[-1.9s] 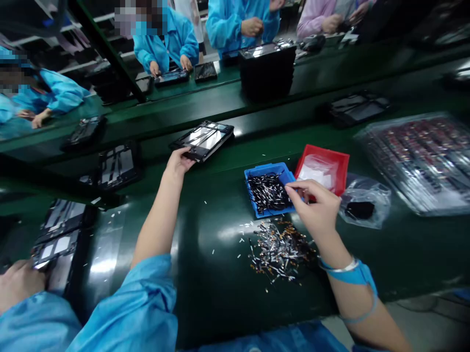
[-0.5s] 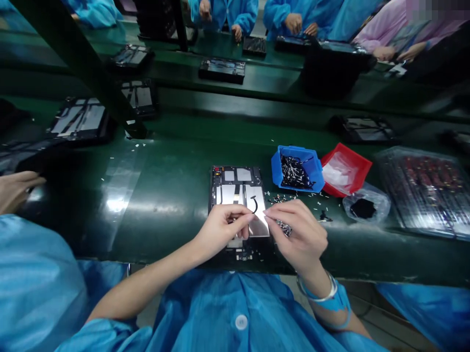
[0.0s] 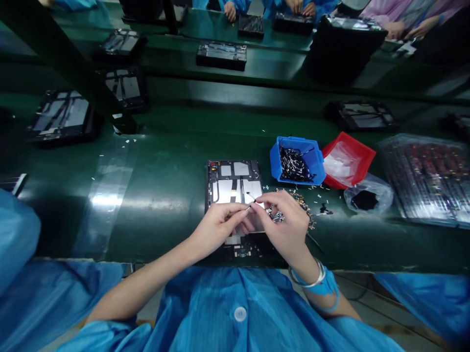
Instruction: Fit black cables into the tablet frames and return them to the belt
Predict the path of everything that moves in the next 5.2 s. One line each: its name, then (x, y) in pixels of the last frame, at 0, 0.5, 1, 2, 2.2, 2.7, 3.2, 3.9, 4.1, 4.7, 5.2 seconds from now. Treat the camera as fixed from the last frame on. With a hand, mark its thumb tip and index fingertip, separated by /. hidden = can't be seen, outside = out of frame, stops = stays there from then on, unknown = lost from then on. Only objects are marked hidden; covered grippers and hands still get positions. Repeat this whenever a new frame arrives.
thin curved black cable: (252, 198) (256, 190) (255, 198) (238, 202) (234, 182) (217, 200) stops
left hand: (250, 211)/(258, 222) (256, 206)/(271, 208) (265, 202)/(265, 184) (229, 219)/(231, 184) (192, 208)/(197, 190) (197, 221)/(209, 206) (196, 223)/(211, 207) (201, 220)/(211, 207) (201, 220)/(213, 205) (212, 222)/(215, 206) (212, 222)/(215, 206)
right hand: (256, 201)/(255, 203) (263, 202)/(257, 201) (268, 201)/(261, 201) (245, 197)/(237, 201) (228, 189)/(229, 186) (216, 193)/(214, 191) (217, 188)/(218, 190) (218, 187)/(220, 189) (218, 188)/(220, 189) (225, 191)/(220, 184) (225, 196)/(222, 187)

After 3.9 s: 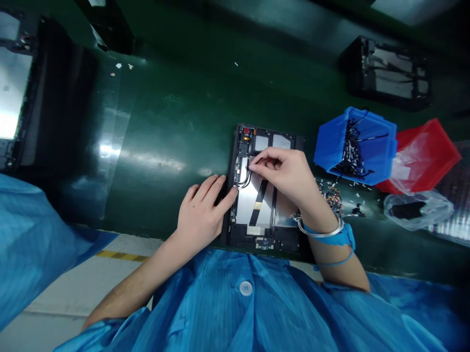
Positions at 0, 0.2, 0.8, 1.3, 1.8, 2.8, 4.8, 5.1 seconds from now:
black tablet frame with silver panels: (264, 192) (264, 192) (264, 192) (264, 192) (264, 192) (263, 192) outside outside
black tablet frame with silver panels: (393, 73) (393, 73) (393, 73) (393, 73) (393, 73) (393, 73) (288, 88) (248, 174)
left hand: (221, 203)/(235, 189) (223, 205)/(240, 189) (236, 209)/(240, 189) (236, 209)/(240, 190) (236, 205)/(235, 191) (237, 226)/(233, 200) (267, 116)/(261, 110) (247, 238)/(239, 227)
right hand: (249, 165)/(251, 168) (249, 166)/(250, 168) (261, 175)/(255, 162) (258, 179)/(253, 166) (259, 190)/(249, 180) (288, 209)/(295, 185) (335, 182)/(329, 183) (379, 199)/(365, 199)

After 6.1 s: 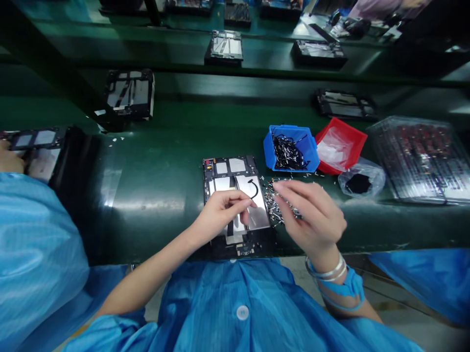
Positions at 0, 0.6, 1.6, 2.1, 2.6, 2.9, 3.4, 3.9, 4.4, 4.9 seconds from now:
thin curved black cable: (255, 189) (249, 187) (247, 193) (243, 197) (213, 200) (214, 199) (214, 199) stops
left hand: (257, 201)/(256, 212) (249, 203)/(263, 202) (244, 202)/(255, 198) (192, 195)/(198, 186) (190, 225)/(203, 210) (192, 225)/(207, 209) (198, 222)/(209, 208) (201, 223)/(211, 207) stops
right hand: (278, 197)/(265, 191) (256, 197)/(249, 196) (276, 186)/(264, 179) (247, 190)/(243, 192) (208, 193)/(209, 187) (209, 192)/(209, 187) (212, 191)/(209, 187) (214, 186)/(215, 188) (214, 186)/(214, 187) (223, 194)/(215, 186)

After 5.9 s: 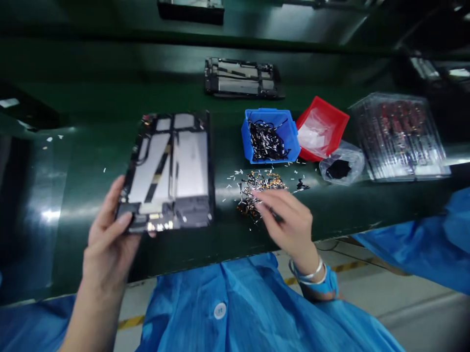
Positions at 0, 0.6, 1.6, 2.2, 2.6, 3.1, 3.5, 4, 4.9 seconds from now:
black tablet frame with silver panels: (169, 171) (131, 67) (61, 77) stops
thin curved black cable: hidden (267, 160) (237, 194) (221, 193) (217, 184) (224, 177) (227, 177) (202, 189) (211, 188)
left hand: (127, 206)/(123, 175) (118, 97)/(92, 67) (213, 186)/(221, 183) (219, 195)/(222, 202) (206, 188)/(205, 192) (193, 180)/(195, 177) (194, 181)/(198, 179) (190, 176)/(197, 170) (210, 188)/(211, 198)
right hand: (259, 203)/(247, 194) (266, 159)/(263, 166) (251, 202)/(245, 206) (230, 193)/(221, 196) (231, 194)/(230, 193) (226, 190)/(224, 192) (231, 187)/(229, 190) (211, 205)/(216, 205) (217, 193)/(211, 193)

